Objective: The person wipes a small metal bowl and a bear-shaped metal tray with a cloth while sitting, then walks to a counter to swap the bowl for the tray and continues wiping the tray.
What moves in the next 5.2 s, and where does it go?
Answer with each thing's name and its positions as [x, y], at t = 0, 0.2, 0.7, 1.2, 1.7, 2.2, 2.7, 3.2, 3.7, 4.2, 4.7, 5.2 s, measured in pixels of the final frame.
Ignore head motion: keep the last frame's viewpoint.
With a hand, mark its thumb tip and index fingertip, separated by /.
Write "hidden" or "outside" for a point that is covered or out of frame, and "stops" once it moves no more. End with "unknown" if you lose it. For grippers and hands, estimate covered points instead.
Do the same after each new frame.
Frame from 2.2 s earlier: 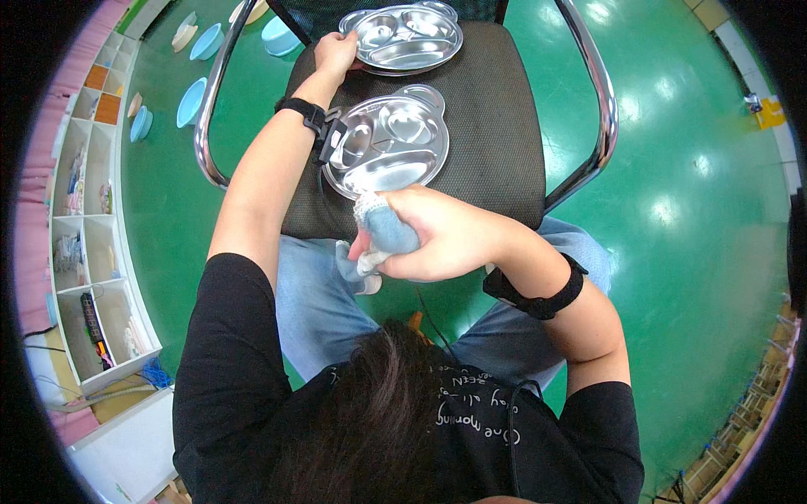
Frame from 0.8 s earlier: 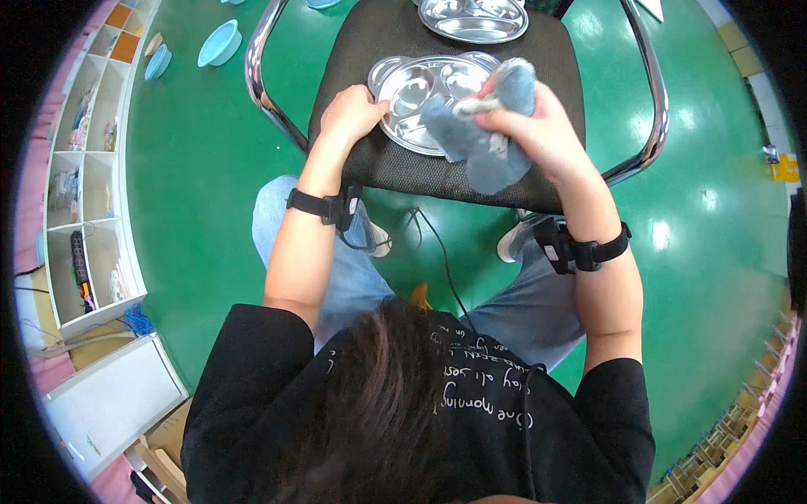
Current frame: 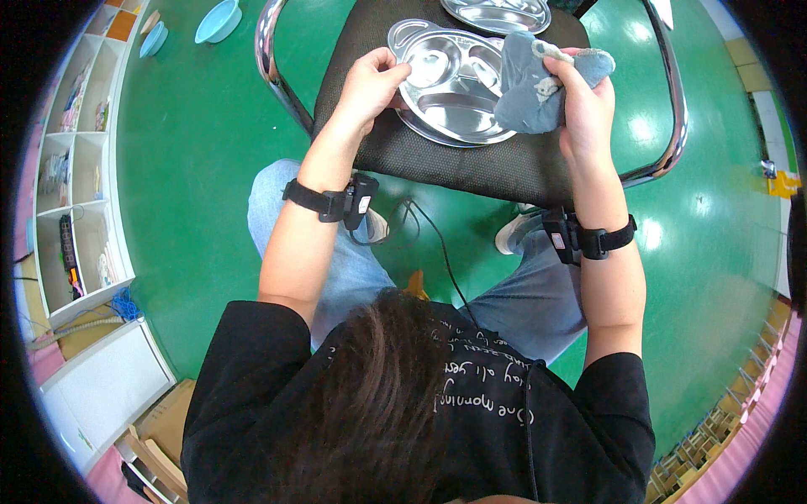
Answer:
blue-grey cloth: [540, 83] [538, 80] [540, 54] [494, 55] [478, 68] [475, 73] [516, 77] [482, 57] [470, 74] [468, 77] [442, 84] [454, 102]
bear-shaped metal tray: [456, 83] [462, 83] [477, 77] [480, 91] [472, 99] [469, 115] [461, 112] [455, 105] [462, 113] [463, 92] [433, 71] [426, 75]
left hand: [411, 66]/[404, 72] [419, 66]/[417, 61] [433, 59]/[431, 37] [455, 63]/[465, 59] [443, 62]/[459, 66] [446, 63]/[457, 71] [436, 57]/[453, 63] [432, 52]/[448, 63] [444, 64]/[457, 66] [424, 41]/[444, 47] [382, 40]/[402, 36] [380, 31]/[412, 26]
right hand: [549, 58]/[558, 53] [546, 55]/[557, 50] [527, 47]/[553, 37] [469, 74]/[493, 46] [457, 96]/[460, 71] [465, 101]/[460, 74] [507, 74]/[506, 56] [478, 89]/[477, 52] [468, 89]/[482, 65] [455, 88]/[462, 68] [435, 121]/[428, 96] [467, 143]/[454, 122]

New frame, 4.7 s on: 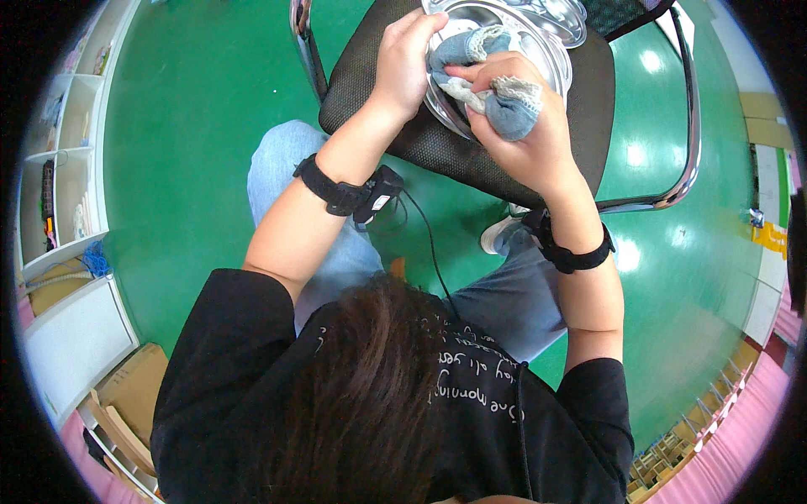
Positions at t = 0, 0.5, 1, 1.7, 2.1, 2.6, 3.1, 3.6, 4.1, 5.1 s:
blue-grey cloth: [489, 78] [499, 99] [541, 81] [477, 99] [513, 97] [575, 88] [611, 83] [554, 76] [552, 72] [499, 67]
bear-shaped metal tray: [496, 63] [492, 66] [498, 76] [484, 58] [460, 35] [455, 33] [477, 59] [472, 52] [479, 51] [482, 59]
left hand: [429, 19]/[448, 20] [433, 9]/[465, 13] [443, 14]/[469, 18] [420, 2]/outside outside outside outside outside outside [428, 7]/outside
right hand: [471, 112]/[474, 86] [500, 142]/[496, 118] [528, 85]/[538, 65] [480, 157]/[462, 117] [516, 150]/[504, 121] [565, 105]/[574, 84] [618, 74]/[632, 73] [543, 100]/[558, 70] [528, 87]/[551, 64] [490, 103]/[497, 76]

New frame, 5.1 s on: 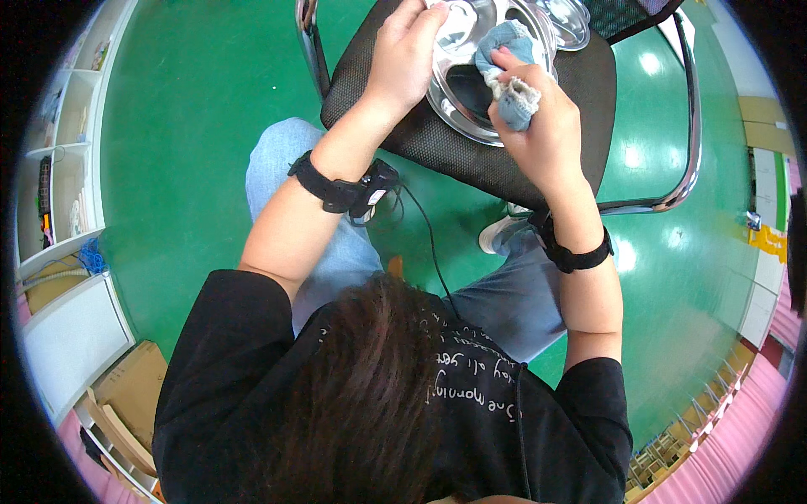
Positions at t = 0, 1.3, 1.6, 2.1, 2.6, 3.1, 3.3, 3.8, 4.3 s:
blue-grey cloth: [507, 69] [570, 71] [557, 65] [563, 58] [562, 56] [567, 69] [577, 80] [564, 93] [540, 117]
bear-shaped metal tray: [489, 60] [528, 113] [516, 118] [517, 113] [510, 98] [498, 73] [493, 63] [480, 35] [474, 6]
left hand: [438, 7]/outside [520, 69]/[515, 84] [511, 70]/[513, 78] [512, 64]/[509, 81] [499, 49]/[502, 63] [464, 19]/[482, 28] [447, 7]/[468, 11] outside outside
right hand: [497, 105]/[505, 78] [569, 54]/[588, 54] [529, 68]/[554, 58] [538, 64]/[559, 51] [543, 66]/[562, 47] [565, 63]/[587, 52] [573, 68]/[591, 60] [559, 80]/[574, 73] [552, 94]/[559, 86]

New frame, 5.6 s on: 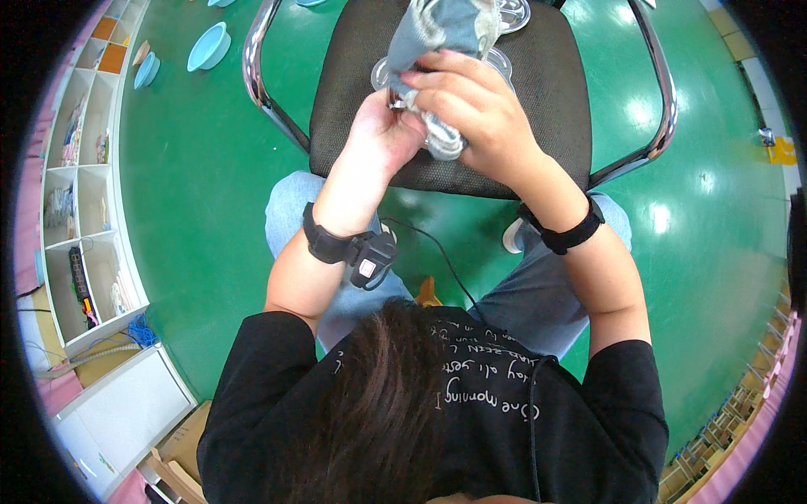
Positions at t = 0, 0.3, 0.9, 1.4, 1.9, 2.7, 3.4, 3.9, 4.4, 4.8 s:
blue-grey cloth: [435, 35] [431, 38] [553, 50] [531, 57] [493, 82] [472, 81] [458, 104] [445, 123] [449, 127] [503, 61]
bear-shaped metal tray: [435, 94] [428, 101] [474, 50] [456, 49] [445, 49] [414, 49] [410, 45] [411, 40] [407, 38] [377, 34]
left hand: [402, 81]/[422, 68] [395, 72]/[419, 62] [428, 90]/[443, 84] [424, 99]/[438, 88] [430, 96]/[443, 74] [404, 78]/[429, 72] [407, 93]/[418, 69] [392, 79]/[414, 66] [366, 64]/[372, 47] [370, 70]/[388, 56]
right hand: [433, 122]/[420, 95] [430, 125]/[415, 110] [546, 28]/[562, 19] [535, 34]/[542, 22] [491, 49]/[500, 38] [451, 82]/[457, 59] [450, 75]/[447, 64] [452, 71]/[439, 69] [457, 69]/[443, 74] [517, 35]/[510, 28]

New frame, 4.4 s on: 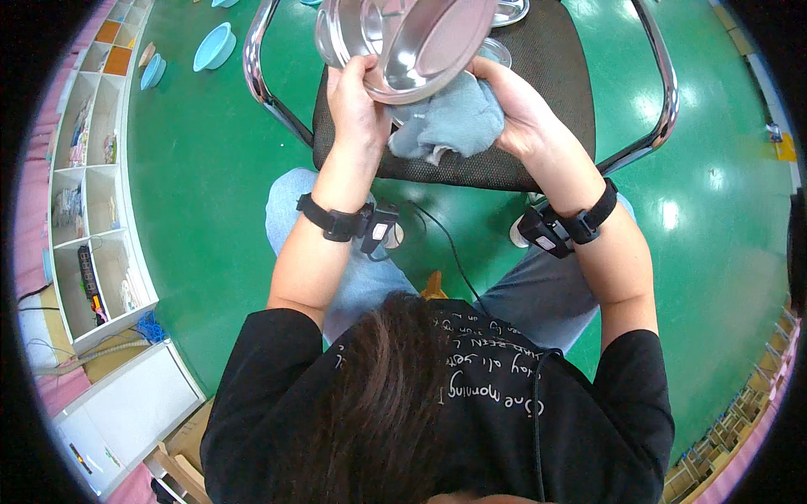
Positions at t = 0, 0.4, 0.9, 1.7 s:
blue-grey cloth: [449, 118] [501, 52] [477, 70] [451, 82]
bear-shaped metal tray: [406, 33] [377, 30] [411, 47] [373, 56]
left hand: [367, 59]/[373, 42] [371, 64]/[388, 51] [408, 74]/[433, 66] [394, 82]/[415, 78]
right hand: [455, 61]/[441, 66] [512, 25]/[506, 19] [464, 49]/[472, 29] [449, 96]/[439, 67]

